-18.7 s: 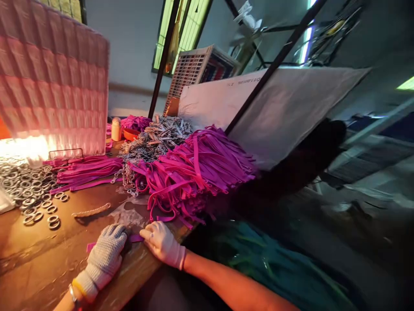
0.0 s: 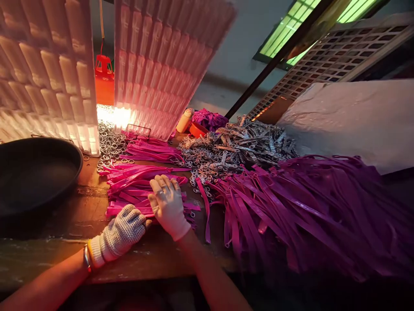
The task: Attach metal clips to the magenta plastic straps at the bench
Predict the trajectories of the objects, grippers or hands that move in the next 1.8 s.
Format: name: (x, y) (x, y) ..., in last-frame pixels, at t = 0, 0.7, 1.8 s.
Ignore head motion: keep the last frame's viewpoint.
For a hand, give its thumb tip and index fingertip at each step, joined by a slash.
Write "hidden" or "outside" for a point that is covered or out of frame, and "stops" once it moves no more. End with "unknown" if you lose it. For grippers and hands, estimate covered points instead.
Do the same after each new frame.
left hand: (144, 223)/(149, 223) (146, 229)/(147, 231) (146, 231)/(153, 222)
right hand: (151, 194)/(150, 182) (146, 195)/(153, 194) (142, 193)/(153, 193)

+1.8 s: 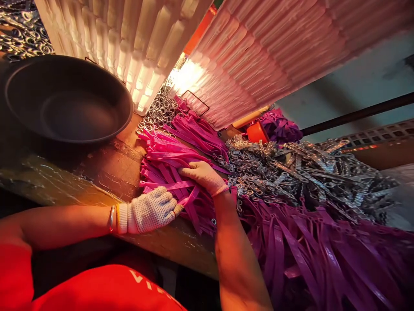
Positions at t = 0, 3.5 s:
bundle of magenta plastic straps: (173, 173) (202, 178)
left hand: (172, 210)/(184, 206) (240, 156)/(237, 139)
right hand: (179, 171)/(189, 175) (197, 179)/(176, 183)

